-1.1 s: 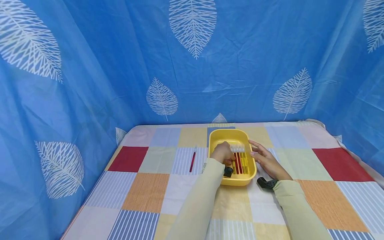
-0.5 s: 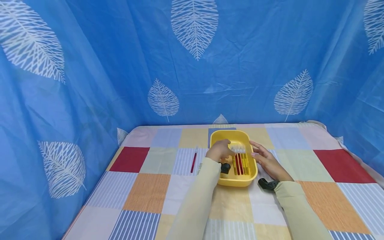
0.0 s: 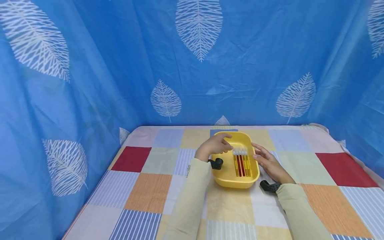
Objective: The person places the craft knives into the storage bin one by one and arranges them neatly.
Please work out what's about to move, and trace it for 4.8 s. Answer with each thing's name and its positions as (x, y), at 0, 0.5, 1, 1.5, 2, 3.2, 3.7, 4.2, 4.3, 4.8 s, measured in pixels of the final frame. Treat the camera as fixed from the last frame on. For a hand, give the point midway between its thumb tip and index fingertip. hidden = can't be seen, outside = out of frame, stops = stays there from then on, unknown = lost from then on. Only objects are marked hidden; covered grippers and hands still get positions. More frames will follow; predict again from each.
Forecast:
red craft knife with clear cap: (196, 161) (196, 161) (196, 161) (196, 161) (196, 161) (195, 160) (195, 156) (197, 152) (197, 150) (201, 148)
left hand: (234, 143) (223, 140) (212, 141) (205, 143) (198, 148) (197, 157) (198, 152) (199, 148) (200, 147) (204, 145)

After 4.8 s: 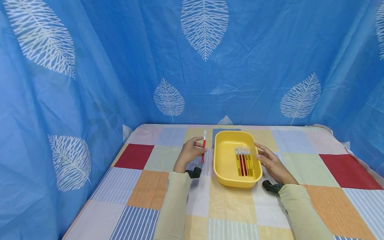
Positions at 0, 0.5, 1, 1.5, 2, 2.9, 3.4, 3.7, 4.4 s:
red craft knife with clear cap: (204, 147) (210, 146) (217, 148) (224, 148) (228, 146) (234, 153) (236, 161) stops
left hand: (207, 144) (213, 143) (220, 145) (226, 143) (232, 142) (235, 148) (237, 162) (236, 159) (238, 154)

